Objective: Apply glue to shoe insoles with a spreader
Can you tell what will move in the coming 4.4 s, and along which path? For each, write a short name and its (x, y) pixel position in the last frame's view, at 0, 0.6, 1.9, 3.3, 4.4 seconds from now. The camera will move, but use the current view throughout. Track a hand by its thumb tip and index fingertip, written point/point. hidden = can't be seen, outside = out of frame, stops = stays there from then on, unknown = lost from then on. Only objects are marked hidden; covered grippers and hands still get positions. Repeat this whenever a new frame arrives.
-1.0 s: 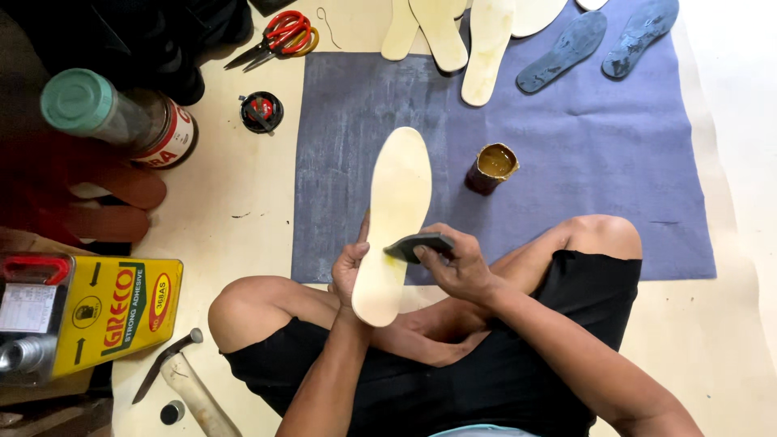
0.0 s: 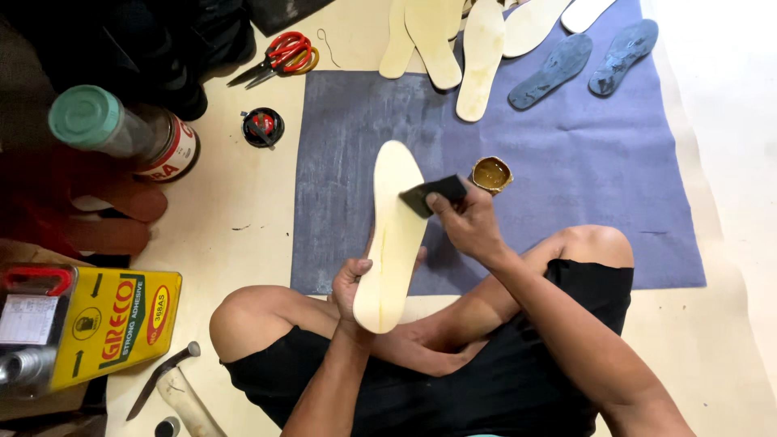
cream shoe insole: (392, 237) (397, 221) (380, 222) (386, 240) (396, 230)
black glue spreader: (432, 194) (387, 265) (392, 272) (409, 227) (443, 229)
left hand: (370, 258)/(399, 229) (331, 245)/(391, 224) (343, 235)/(361, 204) (354, 255)/(374, 220) (365, 266)/(370, 216)
right hand: (435, 193)/(438, 205) (384, 266)/(377, 263) (391, 269)/(386, 267) (406, 227)/(402, 225) (442, 231)/(457, 247)

